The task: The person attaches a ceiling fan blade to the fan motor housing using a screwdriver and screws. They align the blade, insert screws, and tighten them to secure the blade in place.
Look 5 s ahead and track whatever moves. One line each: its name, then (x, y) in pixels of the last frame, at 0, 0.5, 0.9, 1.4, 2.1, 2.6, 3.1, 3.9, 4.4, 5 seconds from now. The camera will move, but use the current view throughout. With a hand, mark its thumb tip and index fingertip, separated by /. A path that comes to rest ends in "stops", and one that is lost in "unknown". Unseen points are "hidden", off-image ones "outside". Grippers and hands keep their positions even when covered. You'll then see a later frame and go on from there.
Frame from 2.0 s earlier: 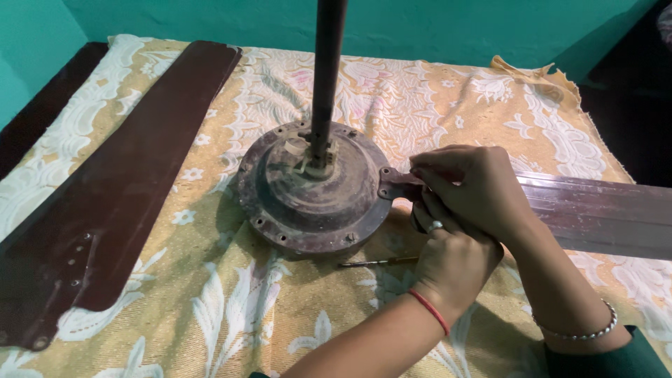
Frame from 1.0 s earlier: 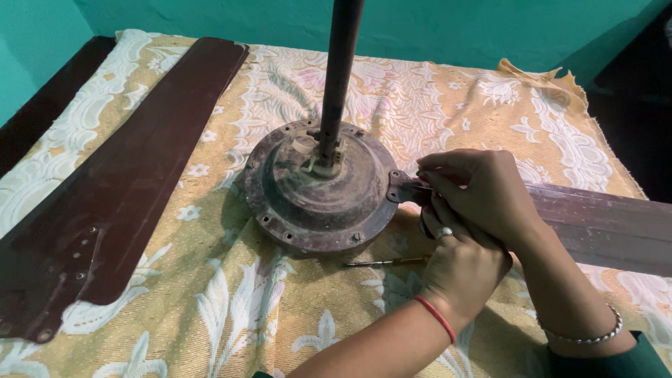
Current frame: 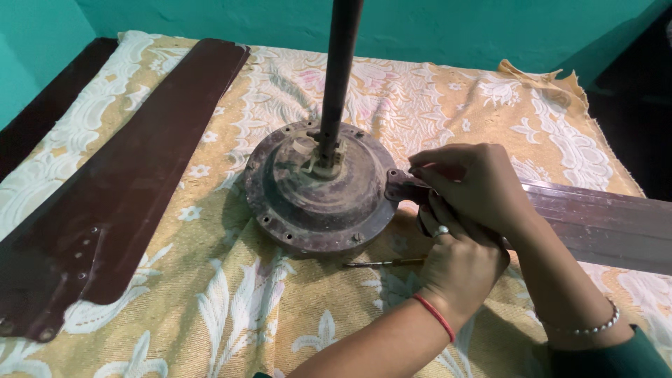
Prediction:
yellow-handled screwdriver: (416, 261) (416, 261) (416, 261) (416, 261) (416, 261) (443, 259) (352, 170) (408, 77) stops
brown fan blade: (562, 222) (562, 222) (565, 226) (568, 235) (570, 243) (573, 245) (570, 244) stops
small metal screw: (408, 172) (393, 168) (389, 172) (389, 171) (387, 172) (390, 167) (387, 171) stops
left hand: (481, 257)/(473, 261) (478, 257)/(468, 261) (482, 258)/(474, 263) (475, 253)/(468, 241) (430, 277)/(426, 277) (416, 271)/(419, 267) (351, 193)/(358, 170) (417, 82)/(416, 69) (421, 86)/(413, 77) (430, 85)/(421, 71)
right hand: (423, 175)/(416, 162) (408, 174)/(401, 161) (404, 176)/(393, 167) (402, 177)/(393, 170) (403, 178)/(393, 170) (402, 175)/(390, 165) (400, 175)/(389, 163) (402, 174)/(396, 126) (400, 175)/(394, 131) (400, 175)/(390, 133)

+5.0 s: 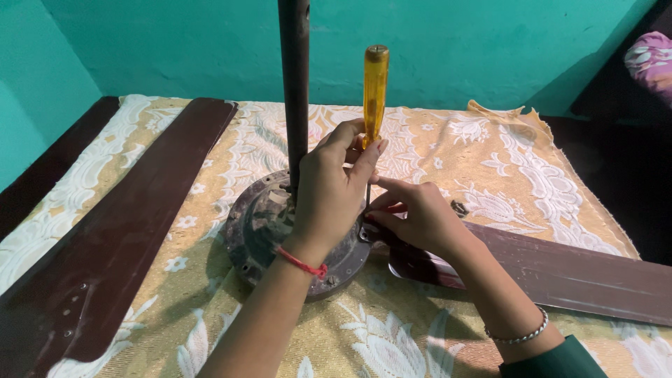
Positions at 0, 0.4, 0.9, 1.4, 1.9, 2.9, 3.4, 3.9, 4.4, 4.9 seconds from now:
yellow-handled screwdriver: (372, 132) (371, 133) (396, 128) (401, 135) (405, 141) (401, 134) (400, 136) (397, 136) (402, 135) (396, 138)
brown fan blade: (533, 270) (535, 270) (538, 272) (545, 274) stops
left hand: (383, 141)/(376, 128) (381, 142)/(376, 129) (400, 138)/(401, 40) (426, 88)/(398, 52) (433, 84)/(402, 62) (431, 73)/(409, 50) (430, 69)/(411, 53) (424, 69)/(405, 50) (431, 72)/(412, 56) (421, 71)/(397, 58)
right hand: (375, 215)/(363, 178) (376, 217)/(363, 176) (373, 215)/(369, 198) (373, 215)/(366, 206) stops

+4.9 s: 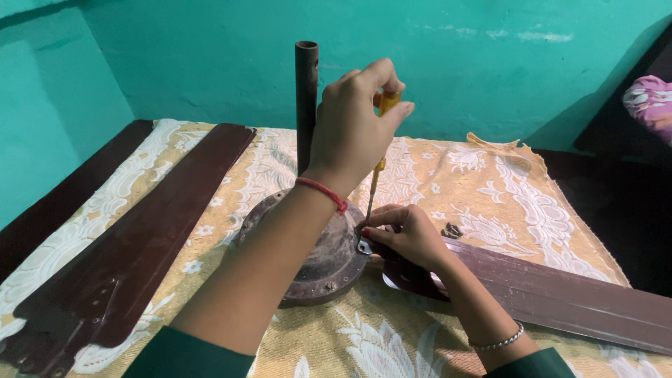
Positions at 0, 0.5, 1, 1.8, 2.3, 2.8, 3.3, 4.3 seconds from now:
left hand: (410, 106)/(389, 95) (401, 100)/(390, 86) (407, 97)/(396, 87) (410, 94)/(391, 92) (400, 93)/(385, 75) (405, 97)/(384, 91) stops
right hand: (366, 234)/(363, 225) (365, 233)/(361, 224) (367, 234)/(362, 224) (368, 232)/(365, 225) (367, 233)/(365, 224) (372, 240)/(373, 207) (420, 308)/(386, 220) (423, 306)/(383, 229)

